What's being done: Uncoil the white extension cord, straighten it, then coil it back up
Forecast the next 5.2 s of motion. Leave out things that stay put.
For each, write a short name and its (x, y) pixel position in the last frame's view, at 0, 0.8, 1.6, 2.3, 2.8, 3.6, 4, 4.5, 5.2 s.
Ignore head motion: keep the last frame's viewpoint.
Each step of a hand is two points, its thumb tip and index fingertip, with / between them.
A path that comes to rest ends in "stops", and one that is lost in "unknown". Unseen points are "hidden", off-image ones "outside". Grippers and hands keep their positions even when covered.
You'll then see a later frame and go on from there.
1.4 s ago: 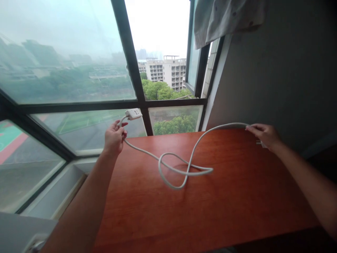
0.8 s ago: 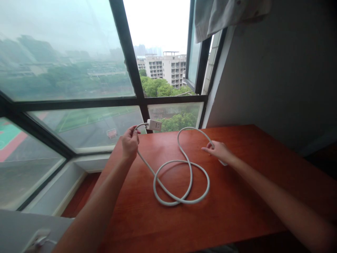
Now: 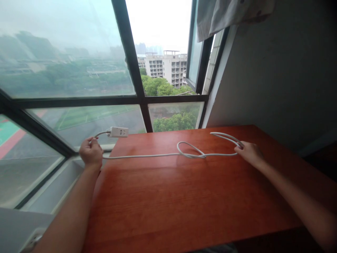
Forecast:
white extension cord: (182, 152) (182, 163) (185, 155) (181, 148) (178, 147) (183, 144) (174, 148) (179, 154) (179, 161)
left hand: (95, 138)/(96, 140) (113, 106)/(114, 107) (187, 123)/(180, 130) (179, 114)/(178, 120) (173, 113)/(175, 118) (147, 127)/(154, 130) (108, 136)/(112, 142) (92, 141)/(97, 150) (162, 130)/(163, 132)
right hand: (237, 147)/(237, 150) (217, 129)/(213, 127) (184, 109)/(182, 108) (179, 139)/(183, 135) (171, 138)/(168, 133) (199, 122)/(201, 122) (239, 127)/(244, 126) unknown

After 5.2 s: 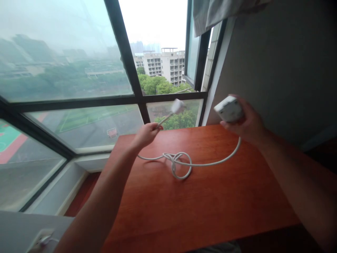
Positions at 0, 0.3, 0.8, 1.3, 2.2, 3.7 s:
white extension cord: (179, 160) (179, 162) (181, 160) (177, 158) (178, 152) (174, 163)
left hand: (161, 129)/(162, 131) (189, 142)/(190, 141) unknown
right hand: (223, 124)/(230, 99) (175, 127)/(167, 104) (155, 138)/(143, 123) (163, 120)/(159, 115) (185, 124)/(188, 132) (196, 120)/(189, 135)

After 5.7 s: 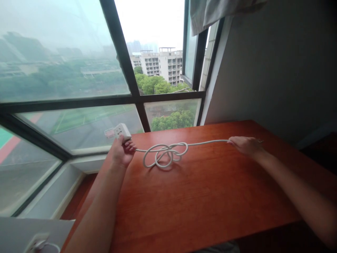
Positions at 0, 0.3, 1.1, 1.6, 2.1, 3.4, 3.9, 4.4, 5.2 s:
white extension cord: (166, 153) (168, 150) (167, 144) (164, 140) (154, 141) (157, 136) (161, 138) (159, 139) (158, 144)
left hand: (124, 134)/(126, 142) (141, 139)/(140, 142) (156, 147)/(153, 148) (161, 143)/(155, 148) (165, 138)/(162, 144) (166, 139)/(164, 143) (170, 140)/(168, 143) (170, 140)/(167, 143) unknown

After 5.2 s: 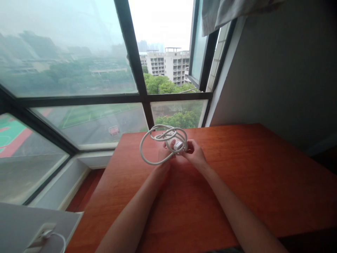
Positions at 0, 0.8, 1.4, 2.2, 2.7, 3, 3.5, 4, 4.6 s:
white extension cord: (164, 143) (169, 143) (174, 147) (187, 144) (171, 147) (171, 147) (170, 146) stops
right hand: (179, 151)/(184, 147) (185, 147)/(189, 145) (189, 146)/(185, 147) (209, 136)/(209, 138) (196, 150)/(197, 155) (203, 145)/(202, 150) (190, 157)/(190, 157) (202, 148)/(199, 145) (198, 149)/(196, 149)

